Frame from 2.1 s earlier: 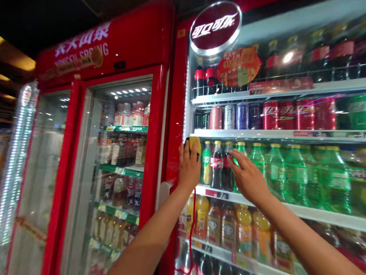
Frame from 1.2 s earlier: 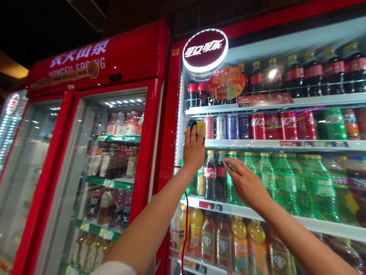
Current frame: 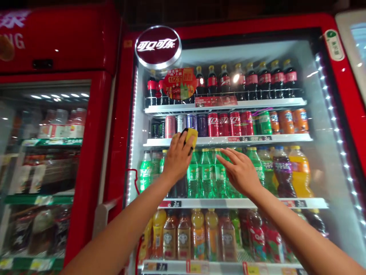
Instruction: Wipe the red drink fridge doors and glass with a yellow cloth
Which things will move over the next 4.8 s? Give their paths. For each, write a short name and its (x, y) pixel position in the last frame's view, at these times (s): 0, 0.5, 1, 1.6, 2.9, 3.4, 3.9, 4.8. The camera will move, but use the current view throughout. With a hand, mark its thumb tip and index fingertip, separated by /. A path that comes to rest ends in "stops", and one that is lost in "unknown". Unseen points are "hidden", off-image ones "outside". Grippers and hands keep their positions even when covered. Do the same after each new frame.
yellow cleaning cloth: (190, 137) (229, 126) (270, 122) (309, 120) (362, 109) outside outside outside
left hand: (190, 151)/(195, 136) (227, 141)/(235, 125) (267, 141)/(278, 124) (303, 139)/(318, 122) (359, 125)/outside outside outside outside
right hand: (229, 165)/(217, 157) (266, 161)/(251, 155) (304, 160)/(288, 154) (353, 161)/(332, 155) outside outside outside outside

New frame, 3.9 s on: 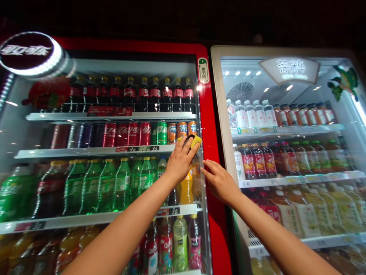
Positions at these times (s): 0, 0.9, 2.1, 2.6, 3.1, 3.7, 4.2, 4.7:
yellow cleaning cloth: (194, 142) (195, 120) (181, 117) (165, 109) (154, 107) (131, 125) (105, 120) (92, 124)
left hand: (190, 156)/(199, 145) (200, 138)/(200, 120) (157, 149)/(156, 128) (130, 145)/(130, 125) (110, 144)/(111, 127) (107, 148)/(106, 130) (76, 154)/(73, 135) (32, 164)/(28, 145)
right hand: (209, 176)/(199, 170) (217, 150)/(208, 144) (170, 131)/(172, 120) (156, 121)/(156, 109) (151, 119)/(147, 108) (132, 137)/(124, 128) (104, 132)/(98, 121) (91, 135)/(88, 122)

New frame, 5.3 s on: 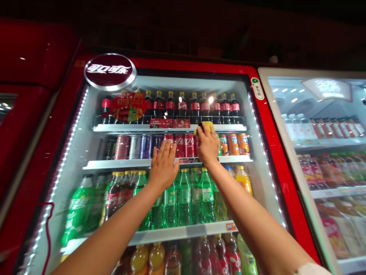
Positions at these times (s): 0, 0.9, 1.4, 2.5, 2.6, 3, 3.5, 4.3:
yellow cleaning cloth: (205, 128) (182, 136) (146, 141) (73, 155) (78, 159) (53, 151) (45, 145) (13, 155)
left hand: (177, 160)/(177, 142) (160, 161)/(161, 144) (125, 168)/(125, 151) (54, 193)/(55, 169) (44, 195)/(46, 170) (33, 197)/(34, 172) (29, 198)/(29, 173) outside
right hand: (201, 138)/(196, 125) (185, 149)/(174, 141) (146, 154)/(138, 145) (76, 169)/(68, 160) (79, 173)/(73, 166) (53, 166)/(46, 157) (40, 157)/(34, 150) (13, 167)/(7, 159)

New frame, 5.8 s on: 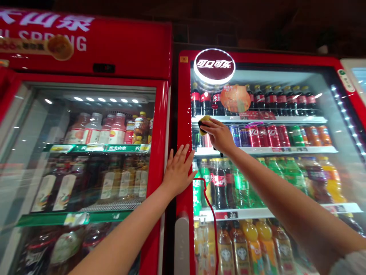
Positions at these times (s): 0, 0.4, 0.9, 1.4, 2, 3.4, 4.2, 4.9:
yellow cleaning cloth: (205, 124) (198, 136) (215, 112) (240, 104) (309, 110) (348, 96) outside outside
left hand: (195, 170)/(194, 151) (193, 171)/(189, 150) (202, 160)/(202, 143) (229, 148)/(229, 134) (281, 141)/(285, 124) (337, 137)/(334, 124) outside outside
right hand: (207, 131)/(196, 127) (201, 147)/(190, 139) (217, 120)/(209, 112) (242, 113)/(233, 106) (306, 118)/(299, 106) (354, 106)/(340, 98) outside outside

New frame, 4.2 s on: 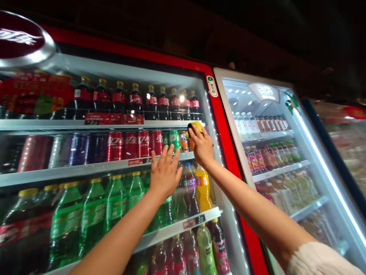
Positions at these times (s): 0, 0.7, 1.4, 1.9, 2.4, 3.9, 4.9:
yellow cleaning cloth: (195, 129) (209, 114) (237, 135) (234, 109) (244, 125) (246, 126) (274, 201)
left hand: (180, 166)/(180, 150) (201, 160)/(203, 144) (232, 152)/(230, 138) (238, 139)/(235, 127) (243, 146)/(244, 129) (243, 138)/(241, 128) (277, 224)/(273, 206)
right hand: (197, 139)/(189, 128) (212, 123)/(202, 115) (242, 145)/(232, 137) (238, 116)/(228, 110) (247, 135)/(239, 129) (248, 137)/(242, 129) (291, 224)/(271, 207)

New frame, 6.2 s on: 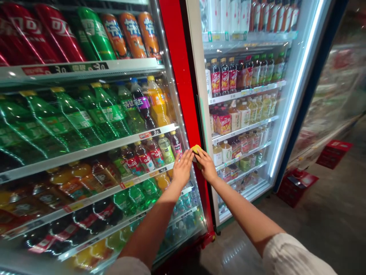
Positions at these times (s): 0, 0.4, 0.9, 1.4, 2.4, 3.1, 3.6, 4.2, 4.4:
yellow cleaning cloth: (196, 150) (191, 142) (191, 166) (196, 185) (205, 208) (208, 212) (210, 220) (211, 220) (212, 223)
left hand: (187, 165)/(194, 153) (182, 157)/(188, 144) (181, 180)/(189, 169) (189, 196)/(194, 187) (199, 217)/(204, 211) (203, 222)/(207, 215) (204, 230)/(209, 225) (206, 230)/(210, 225) (206, 233)/(211, 228)
right hand: (202, 163)/(192, 153) (198, 156)/(187, 145) (197, 178)/(188, 169) (199, 193)/(193, 188) (208, 214)/(203, 213) (211, 216)/(206, 215) (213, 225)/(208, 224) (213, 226)/(209, 223) (215, 230)/(210, 226)

